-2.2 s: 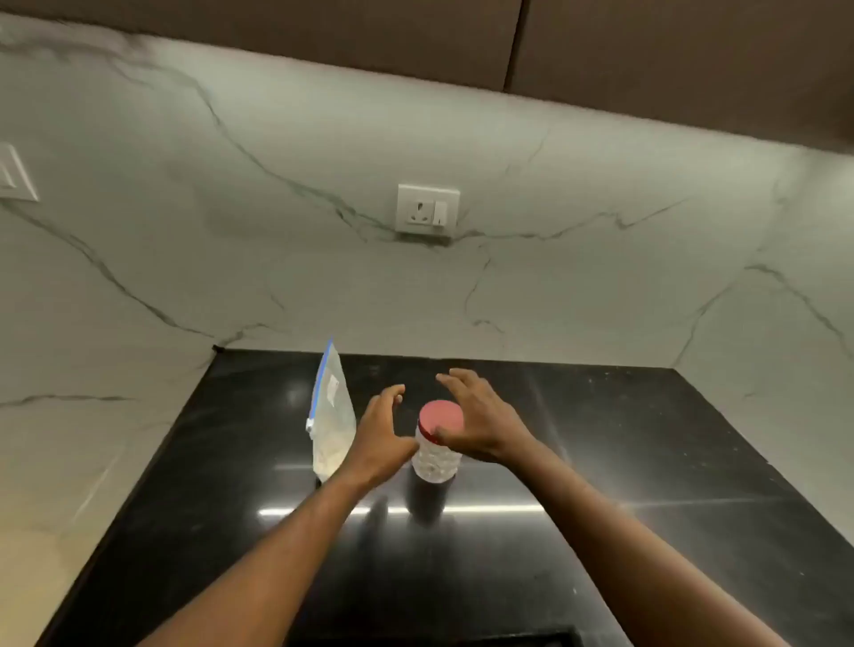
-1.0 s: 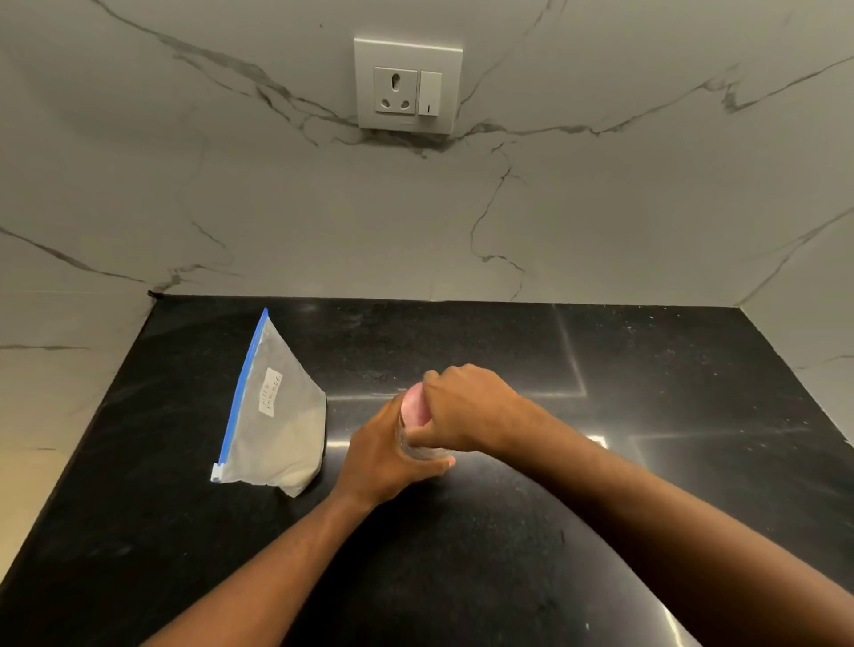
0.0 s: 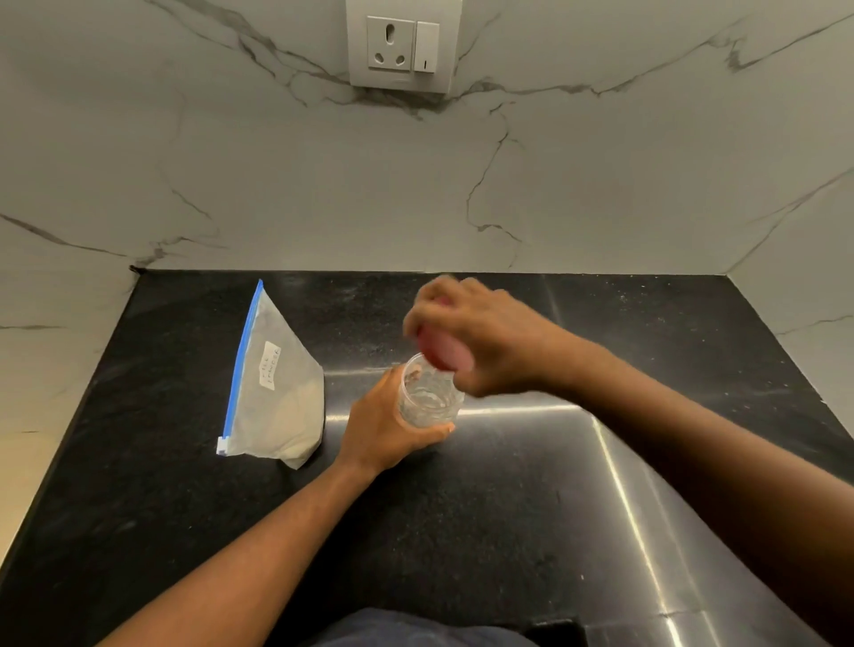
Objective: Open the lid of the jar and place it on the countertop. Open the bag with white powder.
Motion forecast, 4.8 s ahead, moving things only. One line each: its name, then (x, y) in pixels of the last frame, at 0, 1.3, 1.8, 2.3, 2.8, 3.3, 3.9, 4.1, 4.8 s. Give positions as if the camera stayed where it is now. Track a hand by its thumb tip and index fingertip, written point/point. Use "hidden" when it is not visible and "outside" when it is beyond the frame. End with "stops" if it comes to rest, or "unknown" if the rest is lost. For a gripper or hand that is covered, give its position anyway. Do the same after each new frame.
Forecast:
red jar lid: (444, 347) hidden (497, 406) stops
clear plastic bag with blue zipper: (275, 384) (278, 395) (286, 405) (296, 381) (289, 390) (296, 388) (303, 406) (309, 386) (450, 245)
left hand: (455, 425)/(422, 367) (255, 478)/(229, 474) (227, 450)/(229, 454) (221, 443)/(224, 462) (190, 372)/(207, 373) (221, 364)/(221, 353) (330, 316)/(304, 355) (301, 311)/(291, 342) (448, 155)/(446, 193)
right hand: (453, 379)/(409, 330) (267, 412)/(227, 390) (216, 432)/(186, 439) (280, 310)/(260, 305) (246, 320)/(268, 331) (298, 352)/(310, 368) (298, 372)/(299, 382) (316, 355)/(328, 365) (540, 261)/(515, 268)

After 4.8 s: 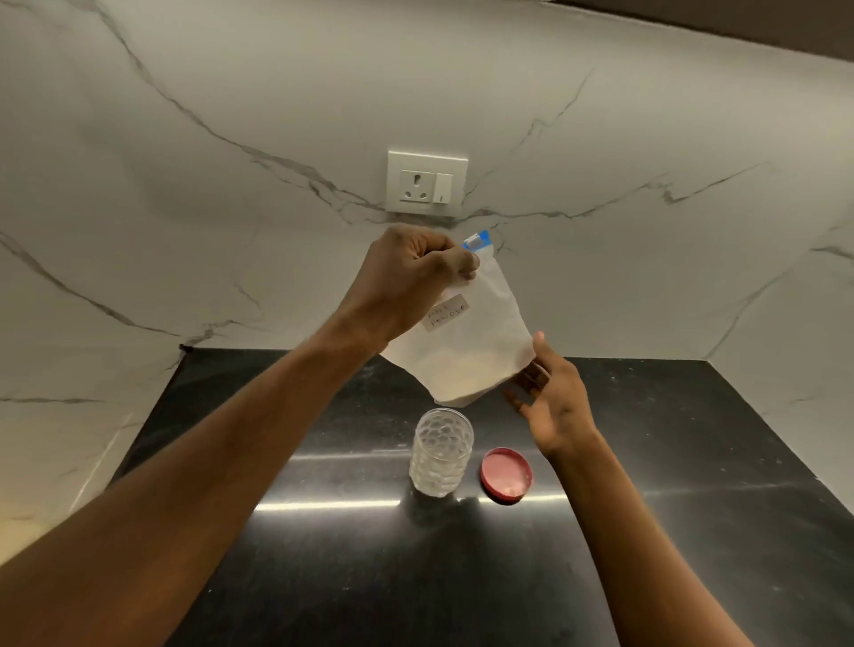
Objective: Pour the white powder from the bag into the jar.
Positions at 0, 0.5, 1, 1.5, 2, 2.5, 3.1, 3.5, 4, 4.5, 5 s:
clear plastic bag with blue zipper: (460, 327) (523, 365) (528, 395) (518, 392) (512, 383) (510, 381) (505, 379) (504, 376) (508, 372) (502, 374) (498, 373)
left hand: (465, 260)/(463, 285) (472, 319)/(481, 330) (449, 365)/(456, 363) (436, 372)/(443, 365) (433, 370)/(438, 363) (430, 369)/(436, 362) stops
right hand: (535, 338)/(515, 344) (623, 348)/(612, 353) (618, 354)/(606, 362) (598, 342)/(591, 354) (585, 326)/(584, 341) (586, 319)/(585, 332) (574, 318)/(576, 332) (574, 315)/(575, 326) (577, 307)/(580, 320) (566, 310)/(571, 322) (561, 305)/(566, 316)

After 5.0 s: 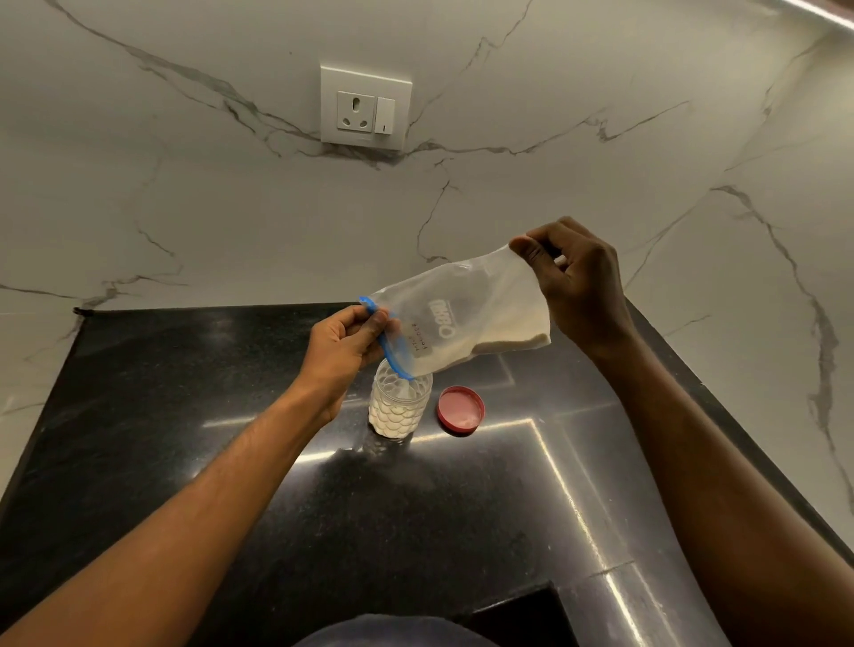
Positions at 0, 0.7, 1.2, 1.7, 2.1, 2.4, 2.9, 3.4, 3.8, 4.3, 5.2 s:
right hand: (521, 240)/(525, 252) (524, 242)/(529, 251) (526, 239)/(530, 250) (528, 243)/(530, 255) (527, 245)/(530, 255) (516, 252)/(520, 260) (522, 248)/(525, 257) (521, 242)/(524, 250) (516, 242)/(519, 252) (516, 243)/(520, 253) (501, 231)/(504, 243)

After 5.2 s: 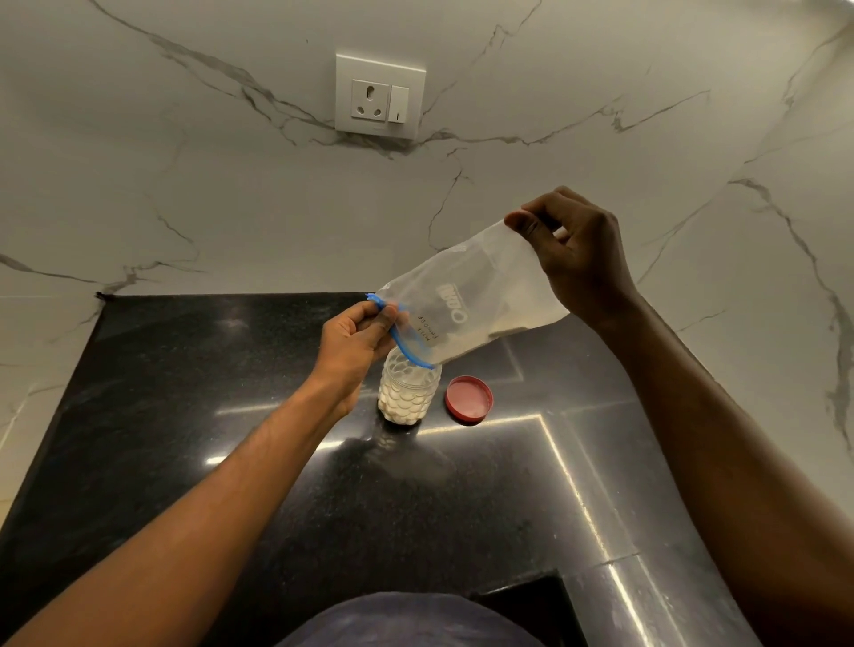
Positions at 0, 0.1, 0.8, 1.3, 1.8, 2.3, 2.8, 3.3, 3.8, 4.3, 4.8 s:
clear plastic bag with blue zipper: (472, 295) (471, 296) (460, 307) (456, 314) (454, 302) (454, 304) (452, 295) (445, 296) (448, 296) (457, 305) (459, 307)
left hand: (392, 313)/(395, 302) (390, 312)/(395, 303) (380, 316)/(390, 310) (381, 319)/(389, 308) (374, 316)/(381, 308) (377, 318)/(384, 309) (376, 317)/(382, 310) stops
right hand: (512, 216)/(516, 228) (514, 214)/(518, 228) (506, 283)/(514, 250) (506, 344)/(510, 323) (528, 312)/(527, 314) (528, 320)/(527, 315) (523, 309)/(522, 307) (508, 317)/(506, 311) (515, 319)/(515, 311) (523, 320)/(523, 311) (530, 317)/(535, 314)

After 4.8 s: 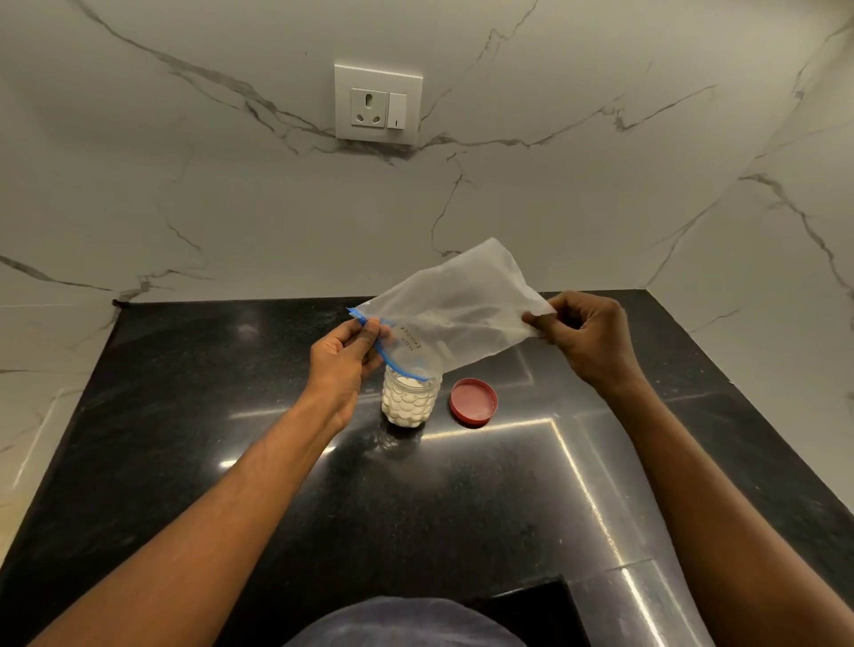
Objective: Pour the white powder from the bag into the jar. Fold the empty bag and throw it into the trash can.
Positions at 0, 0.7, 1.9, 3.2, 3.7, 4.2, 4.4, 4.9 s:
clear plastic bag with blue zipper: (458, 310) (451, 318) (438, 307) (442, 320) (452, 313) (403, 306) (383, 364) (391, 399)
left hand: (373, 325)/(380, 319) (375, 324)/(380, 315) (413, 358)/(412, 346) (403, 364)/(389, 350) (389, 328)/(381, 317) (397, 242)/(401, 234) (417, 298)/(421, 294) (433, 328)/(439, 319)
right hand: (528, 318)/(534, 315) (498, 290)/(502, 273) (496, 321)/(502, 314) (511, 320)/(526, 265) (527, 307)/(529, 298) (503, 328)/(525, 276) (494, 296)/(492, 272) (472, 323)/(462, 316)

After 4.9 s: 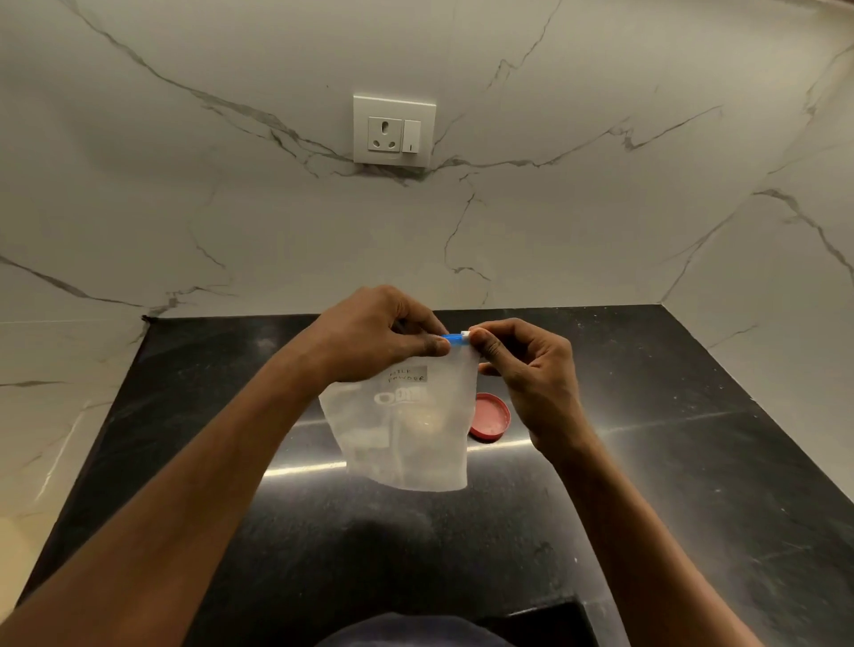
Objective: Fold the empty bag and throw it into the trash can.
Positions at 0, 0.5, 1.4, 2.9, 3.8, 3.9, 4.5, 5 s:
clear plastic bag with blue zipper: (404, 411) (429, 400) (422, 387) (441, 365) (387, 366) (387, 367) (399, 365) (406, 367)
left hand: (445, 342)/(451, 334) (458, 340)/(460, 333) (402, 367)/(405, 357) (411, 359)/(417, 351) (396, 325)/(409, 335) (382, 330)/(404, 334) (400, 345)/(395, 335) (383, 376)/(400, 349)
right hand: (483, 338)/(473, 330) (509, 330)/(492, 333) (531, 309)/(498, 318) (441, 360)/(432, 341) (392, 384)/(393, 327) (399, 385)/(396, 325) (412, 365)/(409, 345) (426, 374)/(412, 364)

